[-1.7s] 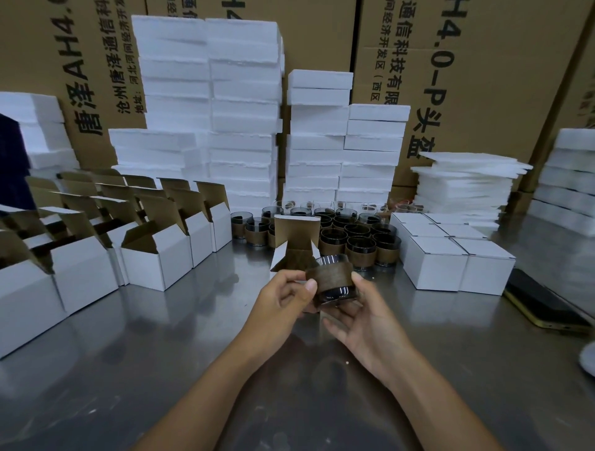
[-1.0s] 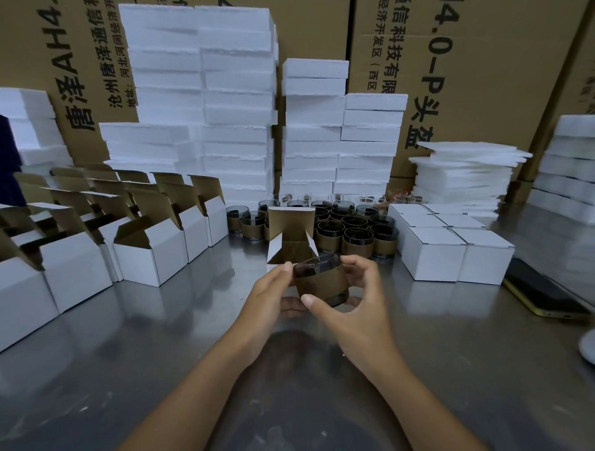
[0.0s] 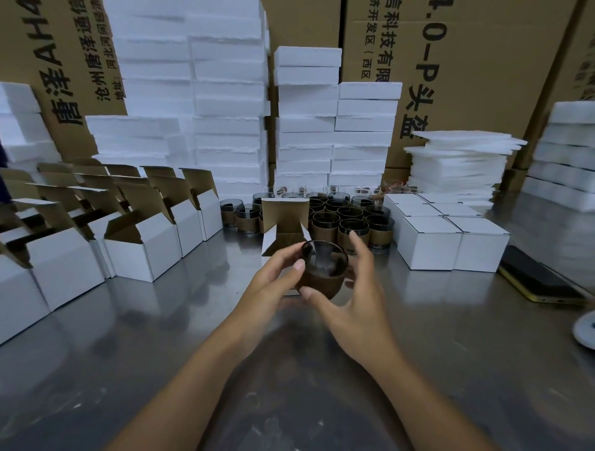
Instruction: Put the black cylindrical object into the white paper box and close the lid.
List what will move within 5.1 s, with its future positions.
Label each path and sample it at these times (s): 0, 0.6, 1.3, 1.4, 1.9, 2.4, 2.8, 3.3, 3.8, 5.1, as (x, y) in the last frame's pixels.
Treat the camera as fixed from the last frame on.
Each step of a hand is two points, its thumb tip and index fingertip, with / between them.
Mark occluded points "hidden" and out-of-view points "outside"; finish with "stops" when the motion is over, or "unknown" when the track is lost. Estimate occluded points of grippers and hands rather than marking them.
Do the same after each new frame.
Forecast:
dark glass cup with brown sleeve: (324, 267) (328, 272) (322, 266) (323, 266) (329, 261) (321, 257) (341, 249) (341, 254) (333, 273) hidden
small white paper box: (284, 236) (284, 236) (284, 236) (284, 236) (291, 256) (326, 282) (334, 294) (331, 293) (329, 285) (322, 295)
left hand: (302, 263)/(311, 243) (296, 258)/(316, 254) (280, 245)/(309, 242) (279, 246)/(300, 242) (283, 266)/(283, 250) (307, 287)/(313, 282) (322, 283)/(316, 289) (326, 290)/(313, 294) (329, 292)/(312, 293) (287, 252)/(302, 257)
right hand: (300, 290)/(341, 231) (345, 247)/(325, 260) (304, 280)/(334, 255) (300, 285)/(339, 257) (304, 278)/(342, 243) (297, 284)/(334, 241) (318, 265)/(349, 233) (323, 275)/(342, 269) (332, 269)/(333, 288) (320, 268)/(333, 253)

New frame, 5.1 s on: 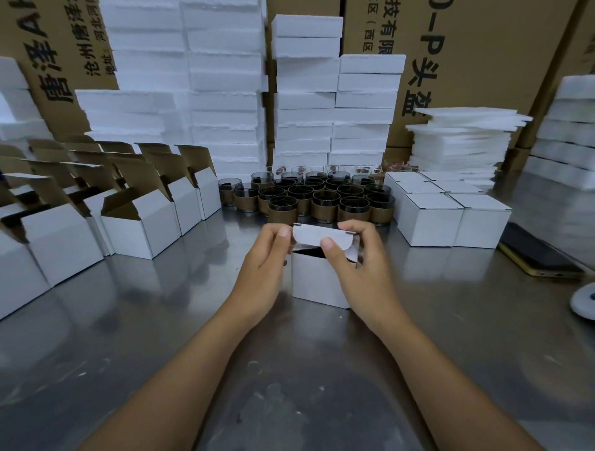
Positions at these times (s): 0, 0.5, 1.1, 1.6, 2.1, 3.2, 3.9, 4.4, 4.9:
small white paper box: (323, 267) (321, 265) (319, 258) (324, 255) (395, 145) (439, 154) (444, 156) stops
left hand: (288, 225)/(302, 231) (292, 236)/(301, 231) (297, 243)/(294, 218) (316, 240)/(291, 219) (297, 244)/(294, 231) (298, 254)/(297, 260) (294, 245)/(298, 247) (217, 214)/(221, 214) (153, 226)/(134, 212)
right hand: (321, 241)/(334, 226) (332, 236)/(326, 240) (314, 257)/(330, 232) (306, 258)/(335, 224) (393, 136)/(418, 112) (421, 145)/(442, 128) (316, 255)/(315, 252) (325, 266)/(322, 265) (323, 264)/(320, 265)

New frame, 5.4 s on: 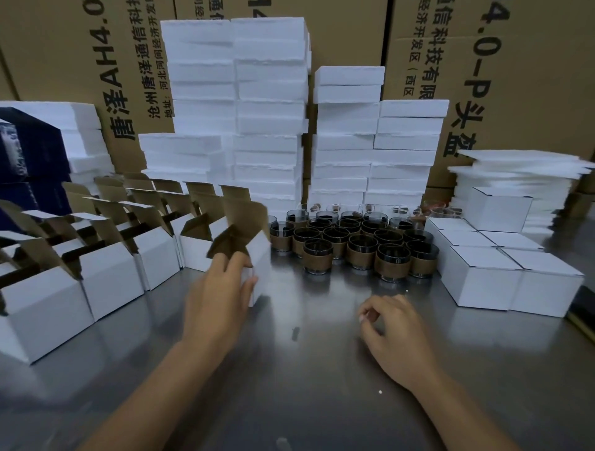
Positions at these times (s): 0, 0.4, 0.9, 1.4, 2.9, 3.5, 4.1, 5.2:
small white paper box: (238, 256) (321, 272) (334, 274) (336, 267) stops
dark glass cup with brown sleeve: (392, 263) (392, 263) (392, 263) (392, 263) (371, 298) (370, 289) (374, 287) (366, 286)
left hand: (253, 274)/(248, 263) (355, 282)/(340, 271) (366, 316)/(353, 295) (365, 306)/(364, 314) (356, 290)/(368, 292) (353, 287)/(363, 285) (361, 289)/(355, 280) (352, 281)/(356, 276)
right hand: (363, 319)/(358, 320) (364, 315)/(359, 313) (378, 304)/(376, 304) (406, 276)/(409, 253) (358, 295)/(380, 278) (380, 284)/(374, 279) (398, 275)/(360, 285) (346, 311)/(375, 265)

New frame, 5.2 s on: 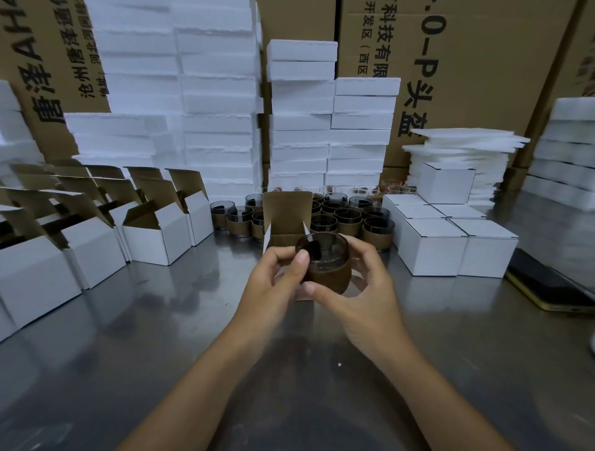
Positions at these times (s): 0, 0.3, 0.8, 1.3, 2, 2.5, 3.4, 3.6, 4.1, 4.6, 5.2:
small white paper box: (287, 240) (287, 240) (287, 240) (287, 240) (287, 240) (289, 253) (339, 289) (340, 289) (336, 282) (333, 284) (332, 287)
dark glass cup with brown sleeve: (324, 263) (328, 261) (328, 262) (331, 278) (334, 260) (330, 252) (345, 239) (348, 238) (337, 262) (331, 277) hidden
left hand: (305, 256)/(312, 253) (323, 275)/(311, 245) (309, 258)/(314, 243) (316, 262)/(317, 260) (312, 260)/(314, 247) (292, 262)/(286, 237) (333, 295)/(327, 292) (332, 294)/(323, 292) (327, 293)/(320, 292) (331, 284)/(330, 270) (314, 268)/(304, 230)
right hand: (301, 288)/(329, 239) (308, 285)/(332, 236) (305, 282)/(325, 239) (331, 251)/(311, 269) (337, 258)/(334, 241) (317, 272)/(342, 235) (333, 254)/(359, 214) (336, 255)/(353, 220) (325, 274)/(338, 271) (354, 253)/(337, 257) (343, 274)/(349, 225)

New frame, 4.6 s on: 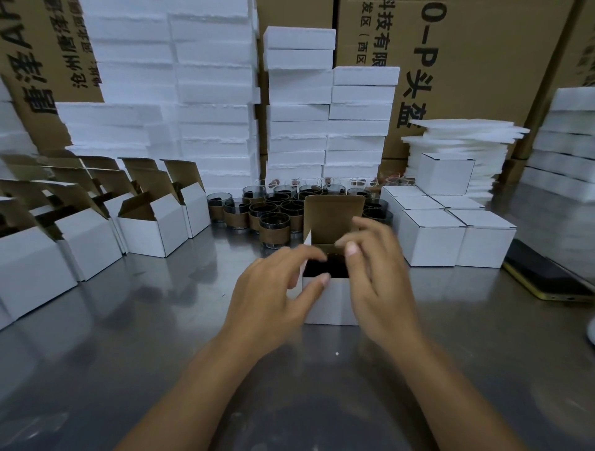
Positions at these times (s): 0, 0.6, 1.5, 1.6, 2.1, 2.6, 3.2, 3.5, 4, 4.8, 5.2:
small white paper box: (331, 272) (330, 276) (330, 288) (329, 287) (325, 285) (321, 282) (316, 274) (345, 221) (404, 167) (410, 173) (410, 173)
left hand: (329, 273)/(328, 260) (311, 258)/(301, 220) (306, 252)/(308, 253) (301, 255)/(307, 246) (299, 258)/(303, 233) (305, 261)/(297, 233) (292, 250)/(286, 236) (284, 245)/(296, 246) (292, 262)/(301, 263) (299, 255)/(306, 259) (287, 252)/(293, 252)
right hand: (352, 242)/(335, 247) (341, 264)/(347, 215) (325, 262)/(334, 249) (325, 262)/(332, 249) (316, 259)/(329, 252) (319, 264)/(320, 267) (298, 295)/(318, 242) (329, 239)/(356, 186) (386, 170)/(412, 142) (359, 166)/(370, 138) (317, 281)/(313, 271)

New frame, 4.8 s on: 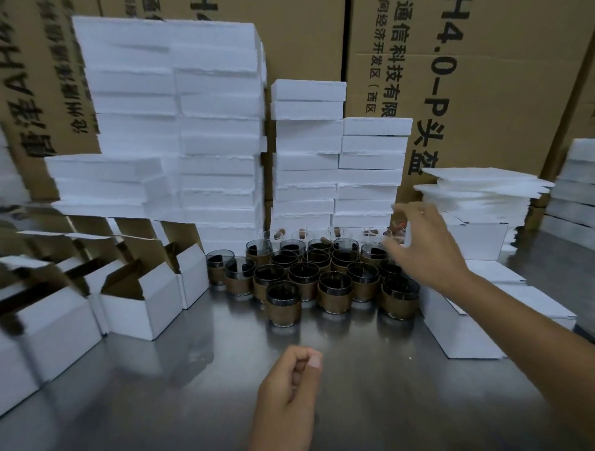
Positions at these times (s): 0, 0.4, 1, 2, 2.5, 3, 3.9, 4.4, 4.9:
small white paper box: (139, 294) (139, 294) (139, 294) (302, 347) (345, 347) (348, 352) (391, 443) stops
dark glass cup with brown sleeve: (284, 303) (284, 303) (284, 303) (284, 303) (284, 303) (279, 308) (308, 389) (352, 388) (361, 380)
left hand: (316, 355)/(326, 363) (301, 355)/(310, 358) (128, 317)/(125, 296) (290, 338)/(292, 344) (300, 320)/(300, 304) (276, 311)/(275, 299) (335, 384)/(298, 337) (326, 378)/(331, 338) (329, 384)/(330, 344)
right hand: (381, 234)/(392, 203) (339, 391)/(335, 383) (350, 390)/(351, 401) (330, 399)/(346, 328) (338, 379)/(377, 308) (332, 383)/(374, 307) outside/(340, 361) (335, 411)/(362, 353) (368, 366)/(347, 365)

